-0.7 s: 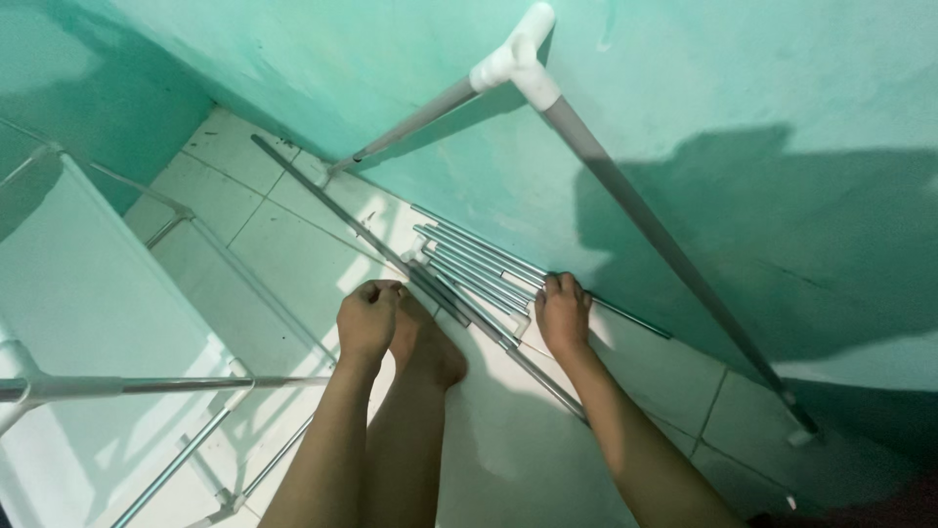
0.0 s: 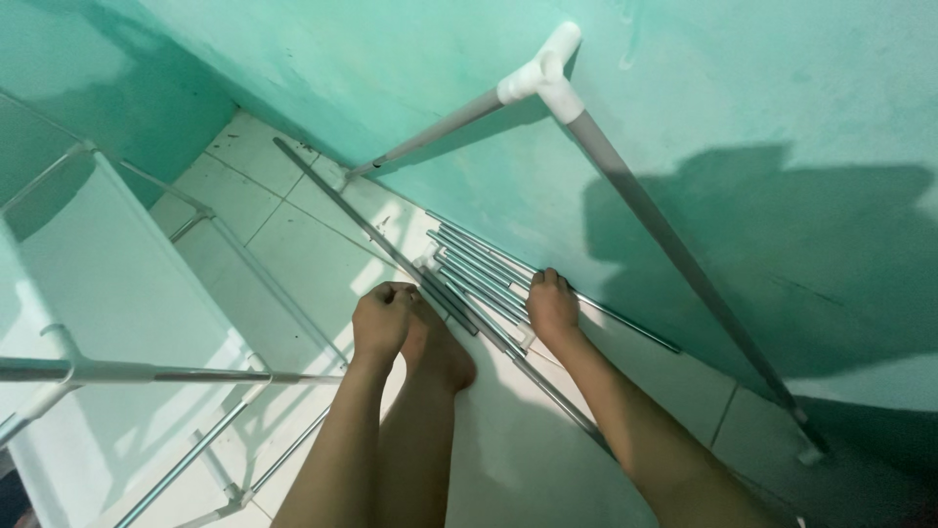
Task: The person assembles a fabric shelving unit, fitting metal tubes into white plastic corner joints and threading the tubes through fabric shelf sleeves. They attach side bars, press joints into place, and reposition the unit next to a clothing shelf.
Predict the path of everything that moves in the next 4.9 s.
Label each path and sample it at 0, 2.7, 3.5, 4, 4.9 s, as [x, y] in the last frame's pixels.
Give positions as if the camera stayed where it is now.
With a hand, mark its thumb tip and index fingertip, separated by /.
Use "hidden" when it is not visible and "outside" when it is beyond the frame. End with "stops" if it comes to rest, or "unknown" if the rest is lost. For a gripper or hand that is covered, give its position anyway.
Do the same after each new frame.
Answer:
long silver metal tube: [551, 282] hidden outside outside outside
left hand: [402, 295]/[411, 291] outside outside unknown
right hand: [539, 293]/[541, 283] outside outside outside outside

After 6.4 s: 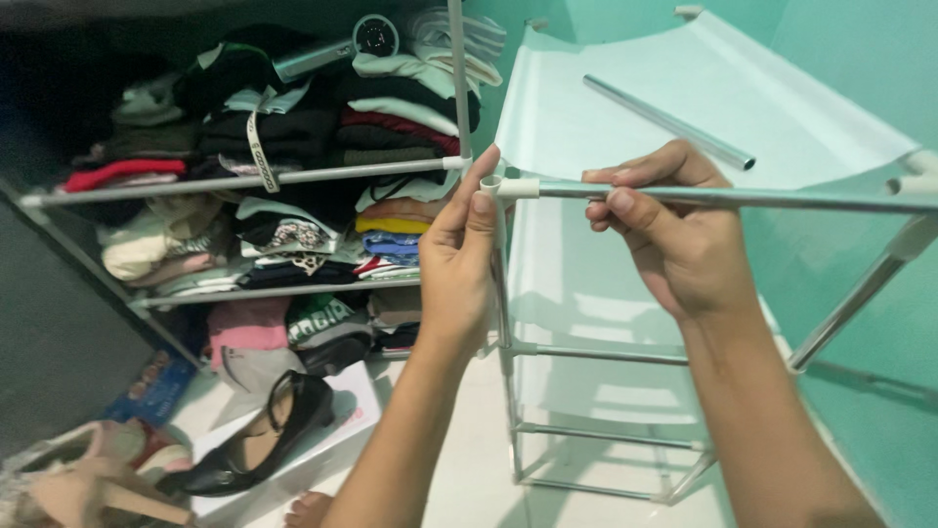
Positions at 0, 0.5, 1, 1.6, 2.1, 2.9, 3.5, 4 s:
long silver metal tube: [740, 198] [743, 200] [764, 194] [730, 196] [741, 201] [740, 196] stops
left hand: [482, 191]/[495, 153] [482, 197]/[494, 155] [478, 197]/[497, 169] [463, 202]/[480, 181] [458, 205]/[474, 178] [484, 198]/[505, 170] [472, 196]/[494, 170] [480, 196]/[501, 173]
right hand: [620, 194]/[632, 183] [615, 199]/[627, 191] [611, 202]/[614, 185] [687, 156]/[691, 234] [679, 172]/[685, 238] [689, 158]/[681, 237] [679, 163]/[674, 247] [647, 318]/[649, 341]

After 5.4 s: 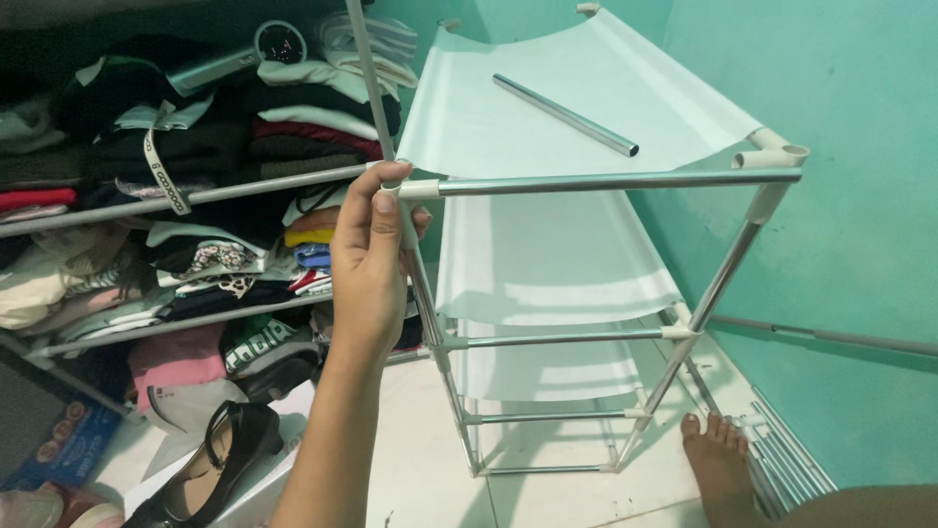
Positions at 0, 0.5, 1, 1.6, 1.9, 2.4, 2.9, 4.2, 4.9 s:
left hand: [384, 196]/[408, 173] [379, 198]/[402, 172] [380, 202]/[400, 176] [375, 202]/[396, 177] [383, 203]/[405, 178] [382, 206]/[404, 181] [379, 206]/[396, 179] [393, 197]/[420, 168] [519, 255]/[530, 212]
right hand: [687, 425]/[715, 415] [685, 416]/[716, 408] [685, 410]/[718, 409] [690, 421]/[714, 413] [691, 421]/[709, 413] [690, 416]/[715, 415] [726, 335]/[738, 325] [623, 191]/[612, 177] [797, 136]/[779, 126]

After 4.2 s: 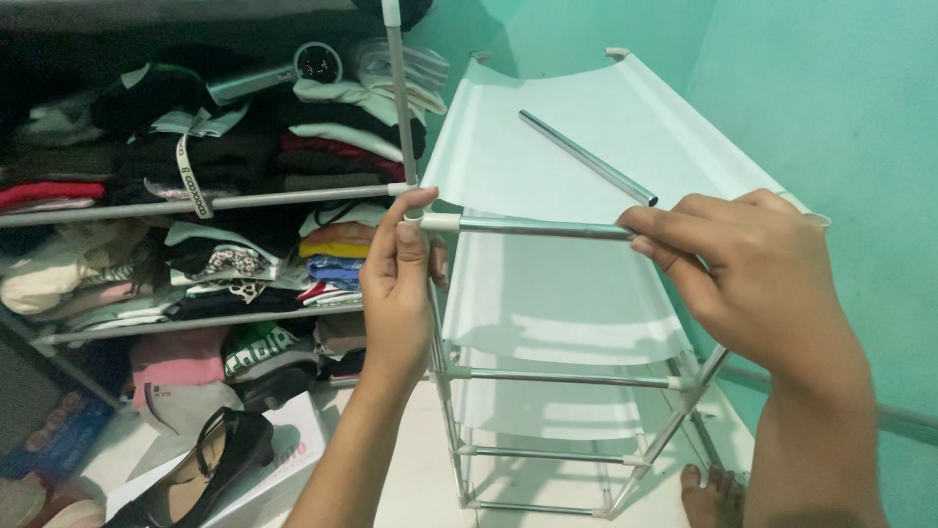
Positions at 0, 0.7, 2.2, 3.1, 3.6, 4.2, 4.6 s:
long silver metal tube: [623, 232] [623, 238] [603, 233] [597, 238] [597, 240] [607, 252] [606, 253]
left hand: [407, 225]/[437, 198] [528, 298]/[543, 259] [680, 245]/[659, 242] [708, 261]/[661, 247] [783, 252]/[735, 248] [799, 265]/[753, 257] [800, 268]/[753, 257]
right hand: [638, 241]/[628, 226] [821, 204]/[802, 190] [771, 245]/[763, 226] [756, 168]/[721, 186] [742, 171]/[702, 185] [753, 162]/[731, 185] [755, 159]/[741, 189]

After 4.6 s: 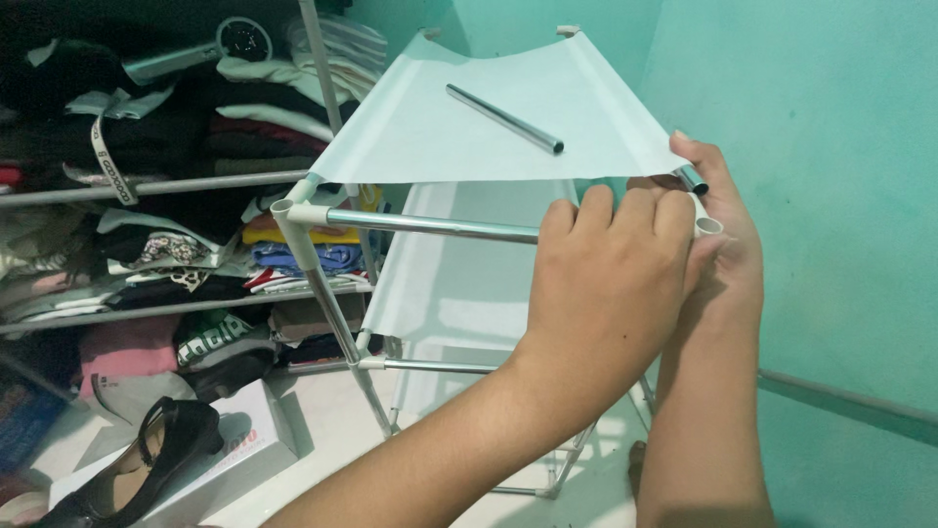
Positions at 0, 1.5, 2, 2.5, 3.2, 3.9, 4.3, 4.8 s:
long silver metal tube: [504, 233] [513, 225] [518, 220] [524, 212] [526, 203] [515, 201] stops
left hand: [709, 247]/[661, 236] [567, 251]/[558, 201] [565, 234]/[561, 213] [564, 226]/[561, 206] [558, 217]/[554, 198] [555, 214]/[548, 191] [558, 214]/[550, 191] [565, 215]/[560, 189]
right hand: [684, 134]/[670, 166] [749, 214]/[737, 188] [702, 236]/[663, 199] [700, 217]/[673, 203] [704, 202]/[687, 202] [720, 181]/[688, 202] [715, 182]/[689, 195] [699, 188]/[683, 190]

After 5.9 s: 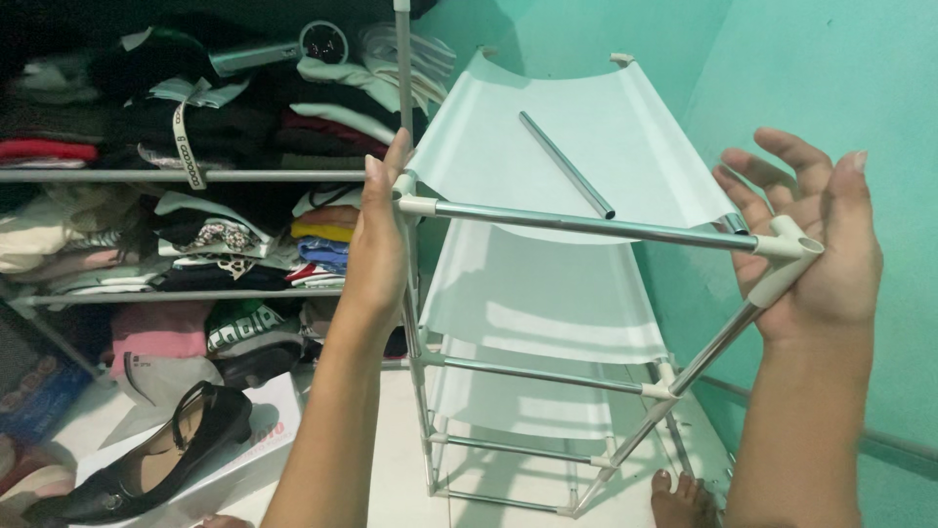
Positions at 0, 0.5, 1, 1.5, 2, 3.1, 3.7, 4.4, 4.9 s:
long silver metal tube: [592, 226] [597, 225] [601, 225] [603, 226] [603, 227] [590, 227] [588, 228] [551, 228] [497, 256]
white fabric shelving unit with metal frame: [557, 274] [558, 275] [557, 277] [557, 277] [558, 277] [558, 275] [556, 276] [539, 279] [531, 296]
left hand: [372, 167]/[405, 134] [384, 170]/[400, 134] [347, 179]/[395, 140] [365, 176]/[400, 135] [370, 175]/[408, 139] [459, 199]/[445, 157] [451, 199]/[444, 196] [401, 192]/[398, 201] [339, 197]/[362, 202]
right hand: [866, 158]/[768, 141] [848, 165]/[750, 139] [851, 163]/[755, 149] [778, 180]/[746, 162] [777, 190]/[751, 164] [754, 182]/[721, 187] [742, 191]/[733, 179] [745, 200]/[732, 192] [745, 267]/[736, 266]

